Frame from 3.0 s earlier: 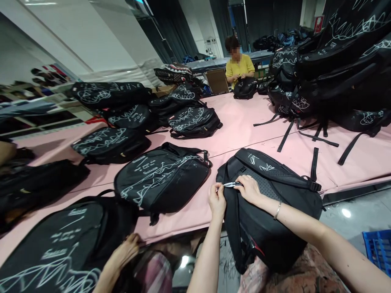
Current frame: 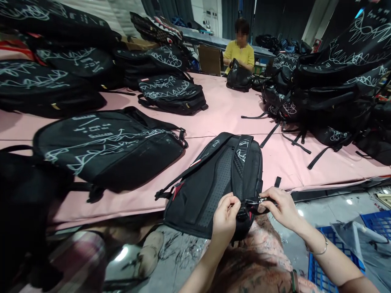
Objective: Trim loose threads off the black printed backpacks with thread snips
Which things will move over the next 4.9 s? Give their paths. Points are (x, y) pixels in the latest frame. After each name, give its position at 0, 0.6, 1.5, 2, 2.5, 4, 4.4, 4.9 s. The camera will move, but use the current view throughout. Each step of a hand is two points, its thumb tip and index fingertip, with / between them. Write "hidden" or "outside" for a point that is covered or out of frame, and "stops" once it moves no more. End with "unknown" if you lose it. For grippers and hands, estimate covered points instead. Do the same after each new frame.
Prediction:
thread snips with red ribbon: (260, 200) (257, 200) (264, 205) (252, 206) (259, 197) (251, 199) stops
left hand: (237, 203)/(239, 208) (240, 202)/(241, 205) (233, 197)/(232, 201) (239, 194)/(233, 202) (237, 192)/(233, 197) stops
right hand: (262, 201)/(261, 200) (262, 201)/(262, 202) (257, 210)/(255, 197) (246, 215)/(248, 221) (262, 200)/(261, 196) (255, 200)/(253, 197) (253, 201)/(251, 199) (257, 201)/(255, 198)

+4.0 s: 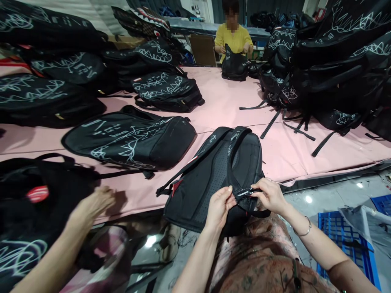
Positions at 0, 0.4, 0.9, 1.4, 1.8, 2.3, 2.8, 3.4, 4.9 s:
thread snips with red ribbon: (248, 192) (246, 193) (249, 193) (251, 191) (254, 203) (254, 200) (249, 199) (261, 186) (254, 199)
left hand: (234, 188)/(231, 193) (235, 188)/(232, 193) (236, 187)/(232, 193) (236, 188)/(234, 193) (235, 188)/(237, 193) (238, 201)/(239, 204) (231, 203)/(232, 206) (225, 194)/(233, 200) (244, 193)/(238, 190)
right hand: (252, 194)/(251, 191) (250, 194)/(249, 192) (254, 194)/(253, 191) (251, 193)/(249, 190) (248, 205)/(247, 202) (245, 204)/(249, 205) (256, 201)/(254, 197) (262, 191)/(259, 188) (257, 200)/(256, 198)

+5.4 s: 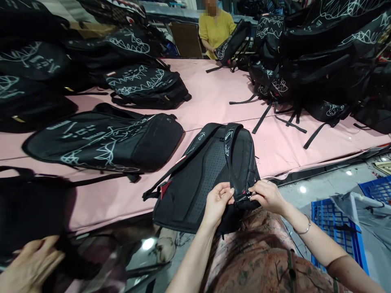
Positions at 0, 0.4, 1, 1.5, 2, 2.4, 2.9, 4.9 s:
black backpack with white line print: (208, 177) (208, 177) (212, 176) (209, 177) (209, 177) (209, 177) (208, 178) (208, 185)
thread snips with red ribbon: (247, 195) (257, 193) (250, 198) (255, 211) (243, 199) (247, 196) (250, 188) (260, 155)
left hand: (236, 190)/(231, 187) (230, 187)/(225, 184) (248, 227)/(257, 225) (210, 202)/(210, 202) (235, 203)/(237, 210) (235, 203)/(237, 208) (238, 209)/(245, 213) unknown
right hand: (250, 196)/(249, 194) (253, 198)/(251, 194) (242, 207)/(243, 208) (255, 217)/(255, 214) (244, 202)/(241, 196) (246, 199)/(244, 194) (238, 192)/(243, 196) (256, 158)/(257, 154)

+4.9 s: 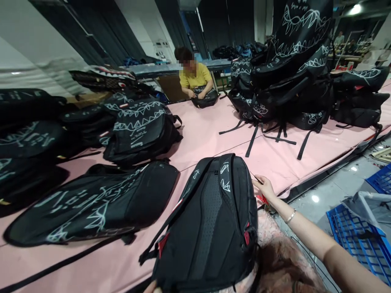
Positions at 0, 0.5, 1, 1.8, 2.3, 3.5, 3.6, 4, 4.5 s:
black backpack with white line print: (211, 226) (211, 206) (208, 181) (200, 190) (200, 193) (194, 194) (171, 212) (169, 215) (165, 218)
thread snips with red ribbon: (257, 179) (254, 162) (242, 193) (248, 203) (242, 198) (255, 157) (258, 150) (236, 146) (168, 161)
right hand: (252, 184)/(253, 179) (241, 166)/(241, 160) (227, 188)/(230, 171) (255, 202)/(248, 214) (250, 196)/(245, 210) (244, 163)/(243, 155) (248, 153)/(248, 151) (237, 151)/(234, 145) (170, 165)/(169, 164)

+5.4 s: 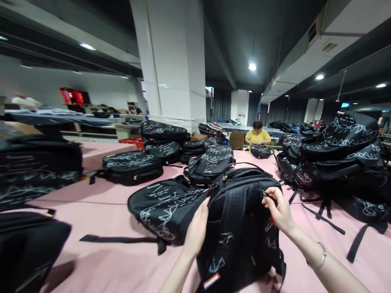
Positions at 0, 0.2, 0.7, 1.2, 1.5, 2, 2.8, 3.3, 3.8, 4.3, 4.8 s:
black backpack with white line print: (241, 232) (247, 227) (272, 223) (274, 221) (273, 221) (272, 223) (236, 228) (233, 232) (235, 230) (245, 218) (238, 209)
thread snips with red ribbon: (268, 195) (281, 187) (304, 185) (306, 188) (309, 196) (306, 199) (264, 242) (251, 256) (255, 253) (272, 197) (258, 264)
left hand: (207, 206)/(211, 198) (240, 242)/(232, 218) (259, 215)/(261, 208) (258, 199)/(259, 203) (260, 201)/(255, 191) (272, 211)/(267, 223) (229, 181)/(226, 184) (223, 193)/(220, 202) (220, 188)/(214, 200) (238, 231)/(225, 210) (243, 240)/(234, 228)
right hand: (267, 198)/(266, 194) (281, 185)/(281, 184) (304, 185)/(304, 184) (308, 191)/(306, 189) (306, 197)/(305, 193) (296, 200)/(294, 192) (251, 241)/(257, 227) (240, 254)/(245, 236) (247, 253)/(250, 231) (261, 199)/(263, 194) (260, 262)/(253, 259)

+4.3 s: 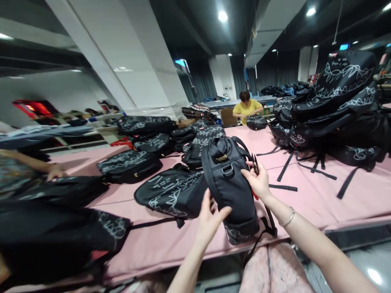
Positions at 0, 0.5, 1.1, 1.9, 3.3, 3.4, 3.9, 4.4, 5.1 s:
black backpack with white line print: (231, 189) (228, 182) (232, 177) (233, 174) (232, 177) (236, 175) (256, 180) (271, 180) (276, 175)
thread snips with red ribbon: (255, 165) (253, 220) (253, 219) (260, 224) (252, 224) (255, 220) (306, 186) (294, 216) (274, 220)
left hand: (226, 201)/(213, 186) (237, 206)/(228, 198) (242, 203)/(231, 199) (239, 208)/(229, 202) (242, 226)/(245, 224) (246, 227)/(248, 222) (223, 196)/(221, 186) (254, 220)/(259, 211) (257, 206)/(250, 191)
right hand: (243, 170)/(247, 164) (255, 218)/(248, 217) (256, 215)/(248, 214) (263, 220)/(252, 219) (259, 222)/(253, 226) (264, 216)/(259, 219) (298, 184)/(297, 182) (287, 207)/(281, 203) (279, 217)/(269, 212)

